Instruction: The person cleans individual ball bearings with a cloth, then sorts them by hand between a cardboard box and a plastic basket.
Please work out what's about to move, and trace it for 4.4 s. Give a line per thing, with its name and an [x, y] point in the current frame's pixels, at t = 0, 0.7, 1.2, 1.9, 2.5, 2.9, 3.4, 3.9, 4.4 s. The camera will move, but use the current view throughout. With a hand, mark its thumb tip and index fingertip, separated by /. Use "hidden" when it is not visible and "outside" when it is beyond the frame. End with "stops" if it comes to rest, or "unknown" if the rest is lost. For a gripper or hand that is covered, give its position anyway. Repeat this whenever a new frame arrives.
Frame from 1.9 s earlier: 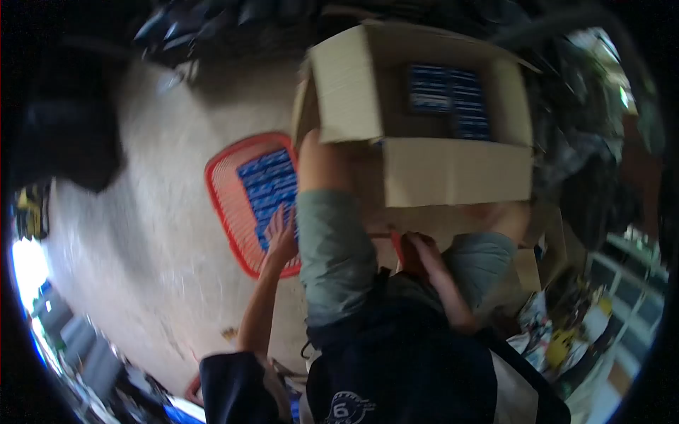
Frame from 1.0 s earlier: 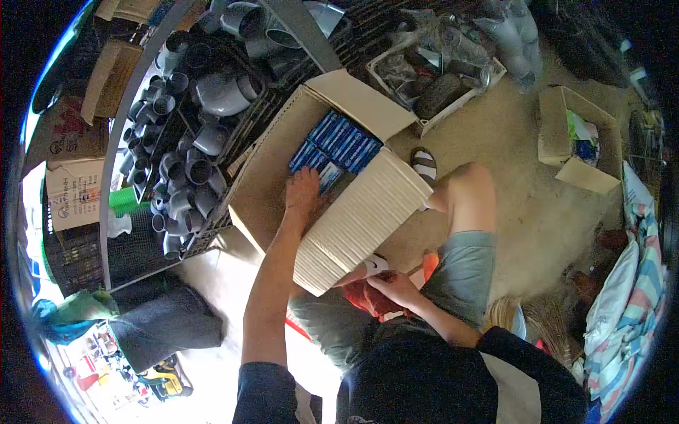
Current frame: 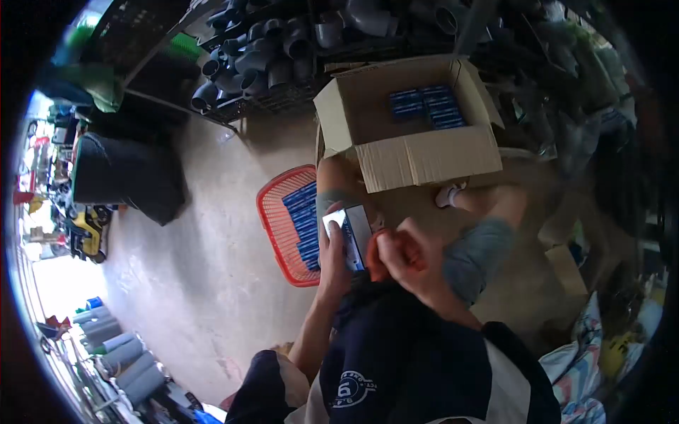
red-orange cloth: [390, 254] [358, 274] [386, 265] [389, 263] [369, 293] [387, 261] [423, 241] [402, 245] [391, 280]
small blue and white product box: [348, 236] [327, 232] [348, 255] [350, 253] [345, 237] [373, 289] [377, 264] [385, 284] [370, 235]
left hand: [331, 221]/[342, 208] [323, 223]/[324, 209] [319, 231]/[330, 211] [318, 238]/[361, 234] [311, 234]/[353, 218] [331, 242]/[361, 225] [329, 242]/[358, 221] [355, 242]/[356, 221] [346, 221]/[352, 207]
right hand: [379, 240]/[392, 249] [348, 245]/[367, 253] [375, 233]/[373, 244] [362, 250]/[381, 251] [354, 281]/[376, 275] [364, 252]/[389, 247] [408, 220]/[408, 242] [384, 228]/[406, 238] [385, 255]/[396, 264]

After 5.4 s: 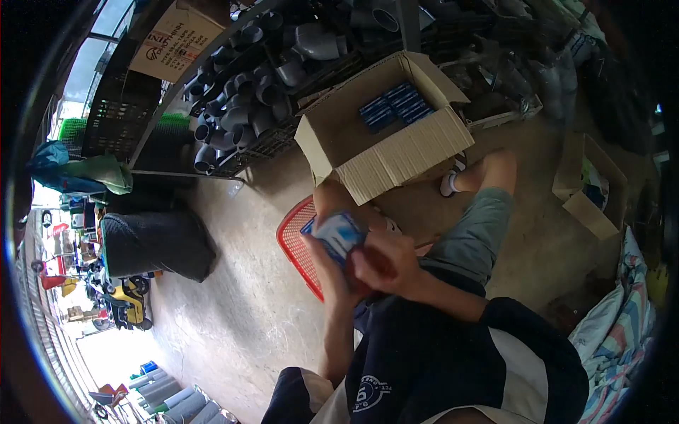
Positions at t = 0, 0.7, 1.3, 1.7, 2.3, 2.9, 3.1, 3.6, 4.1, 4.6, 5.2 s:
red-orange cloth: [369, 267] [367, 262] [386, 260] [367, 256] [378, 250] [375, 262] [368, 234] [404, 224] [430, 245] stops
small blue and white product box: [341, 237] [347, 239] [338, 269] [367, 294] [333, 242] [357, 262] [349, 267] [318, 269] [326, 242] [335, 238] [340, 240]
left hand: [304, 233]/[333, 208] [314, 239]/[345, 219] [283, 261]/[313, 230] [331, 266]/[343, 254] [322, 243]/[339, 228] [366, 260]/[356, 237] [354, 274]/[346, 247] [326, 273]/[305, 259] [329, 249]/[324, 237] [339, 244]/[335, 231] [345, 242]/[341, 234]
right hand: [355, 256]/[367, 252] [348, 262]/[366, 254] [362, 252]/[372, 257] [341, 252]/[363, 251] [361, 243]/[375, 242] [355, 257]/[376, 250] [352, 226]/[373, 229] [393, 206]/[398, 213] [421, 226]/[427, 232] stops

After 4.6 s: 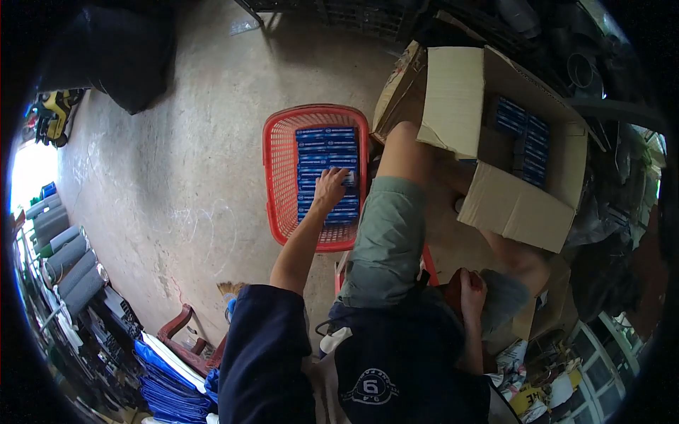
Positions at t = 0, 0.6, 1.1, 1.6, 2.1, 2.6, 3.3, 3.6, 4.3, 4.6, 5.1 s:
red-orange cloth: [456, 288] [455, 289] [457, 289] [469, 271] [458, 248] [454, 243] [425, 231] [451, 241] [457, 230] [474, 265] [476, 274]
small blue and white product box: [508, 121] [508, 121] [508, 121] [508, 121] [508, 121] [508, 121] [508, 121] [511, 123] [513, 234] [417, 306] [391, 267]
left hand: [341, 187]/[347, 170] [346, 188]/[348, 175] [358, 172]/[351, 173] [327, 167]/[329, 160] [320, 192]/[332, 173] [322, 172]/[328, 153] [487, 125]/[506, 107] [493, 131]/[509, 115] [504, 244]/[507, 207] [401, 285]/[435, 270] [368, 241]/[415, 239]
right hand: [465, 270]/[463, 277] [464, 268]/[463, 274] [463, 270]/[462, 276] [474, 250]/[469, 252] [454, 236]/[457, 234] [449, 233]/[453, 224] [433, 232]/[435, 214] [459, 243]/[459, 232] [453, 226]/[456, 213] [493, 247]/[477, 226] [493, 267]/[481, 275]

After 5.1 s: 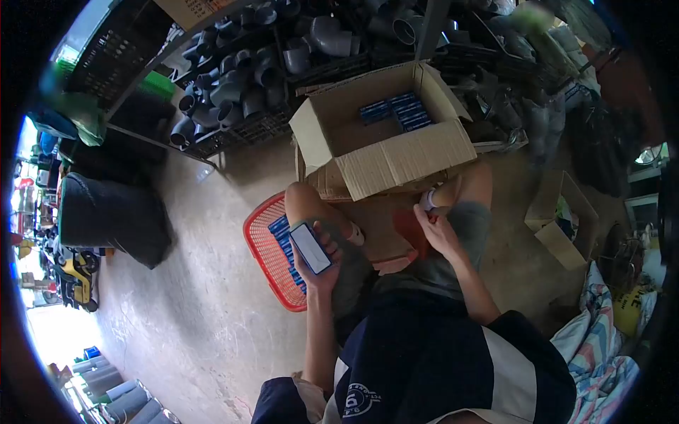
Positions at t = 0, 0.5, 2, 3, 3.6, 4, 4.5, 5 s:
red-orange cloth: [413, 228] [350, 210] [387, 248] [368, 205] [385, 212] [372, 224] [385, 252] [403, 243]
small blue and white product box: [311, 248] [347, 246] [345, 243] hidden [365, 247] [361, 253] [352, 234] [381, 232]
left hand: [290, 241]/[316, 224] [331, 232]/[350, 223] [316, 231]/[334, 215] [353, 242]/[343, 223] [332, 224]/[354, 210] [338, 230]/[342, 219] [325, 215]/[334, 205] [350, 207]/[349, 193]
right hand: [415, 211]/[425, 228] [355, 245]/[358, 206] [388, 269]/[378, 231] [366, 239]/[357, 204] [385, 224]/[381, 192] [375, 240]/[373, 207] [386, 273]/[379, 227] [404, 234]/[388, 216]

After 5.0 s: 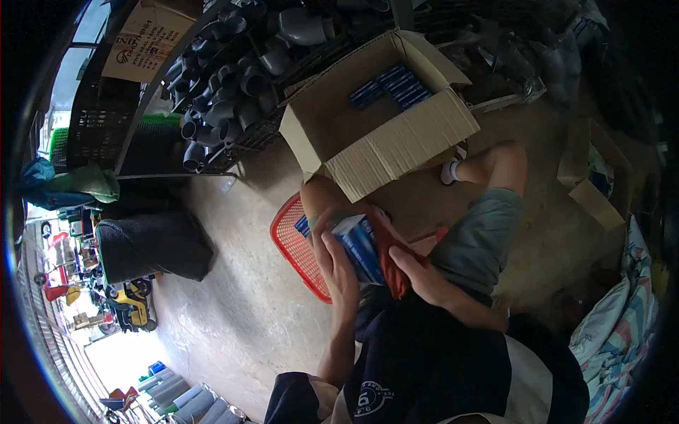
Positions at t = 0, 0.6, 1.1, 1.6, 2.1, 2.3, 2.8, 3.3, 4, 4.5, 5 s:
red-orange cloth: [390, 254] [346, 253] [361, 244] [347, 248] [349, 243] [392, 235] [388, 253] [439, 232] [437, 237] [437, 236] [434, 233]
small blue and white product box: [361, 250] [324, 251] [343, 265] [316, 247] [316, 255] [303, 276] [304, 313] [300, 262] [315, 249] stops
left hand: [322, 233]/[328, 211] [310, 248]/[328, 225] [304, 251]/[333, 223] [298, 252]/[329, 226] [287, 253]/[315, 230] [313, 270]/[278, 241] [318, 322]/[305, 272] [294, 265]/[301, 262] [308, 248]/[315, 247] [314, 253]/[320, 252] [307, 249]/[304, 247]
right hand: [387, 248]/[375, 225] [343, 266]/[331, 219] [358, 247]/[349, 211] [356, 278]/[327, 273] [375, 266]/[340, 265] [398, 259]/[376, 226] [390, 236]/[376, 232] [445, 213]/[437, 214] [440, 219]/[436, 222] [439, 218]/[435, 220] [435, 214]/[433, 218]

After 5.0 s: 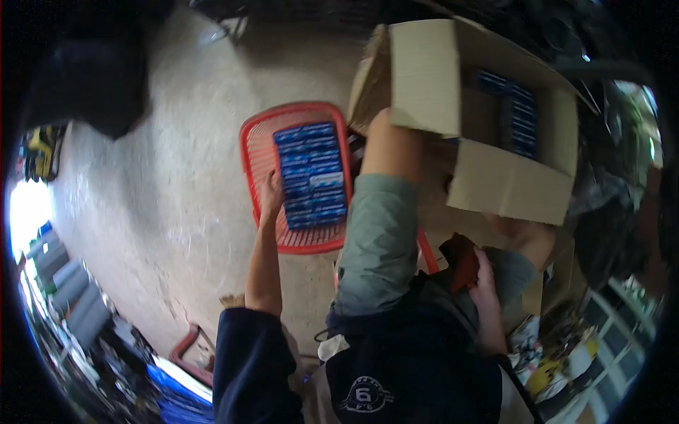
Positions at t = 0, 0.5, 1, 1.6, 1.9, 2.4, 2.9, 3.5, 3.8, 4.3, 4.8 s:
red-orange cloth: [459, 262] [451, 225] [444, 220] [490, 266] [471, 356] [454, 383] [485, 376] [542, 360] [507, 370] [526, 381] [526, 332]
small blue and white product box: [492, 82] [492, 82] [488, 93] [396, 310] [411, 331] [400, 302] [482, 340] [494, 327] [494, 295] [464, 324] [498, 361]
left hand: [278, 175]/[273, 168] [536, 150]/[534, 131] [479, 100]/[482, 82] [372, 310]/[409, 273] [403, 320]/[421, 287] [409, 310]/[393, 274] [489, 337]/[492, 324] [509, 328]/[508, 273] [494, 327]/[491, 259] [487, 338]/[473, 291] [511, 383]/[505, 315]
right hand: [475, 249]/[464, 247] [451, 222]/[447, 224] [464, 215]/[460, 208] [498, 253]/[479, 239] [461, 371]/[481, 350] [436, 391]/[465, 371] [494, 363]/[524, 317] [544, 361]/[578, 304] [481, 380]/[541, 344] [529, 366]/[563, 349] [535, 324]/[554, 282]

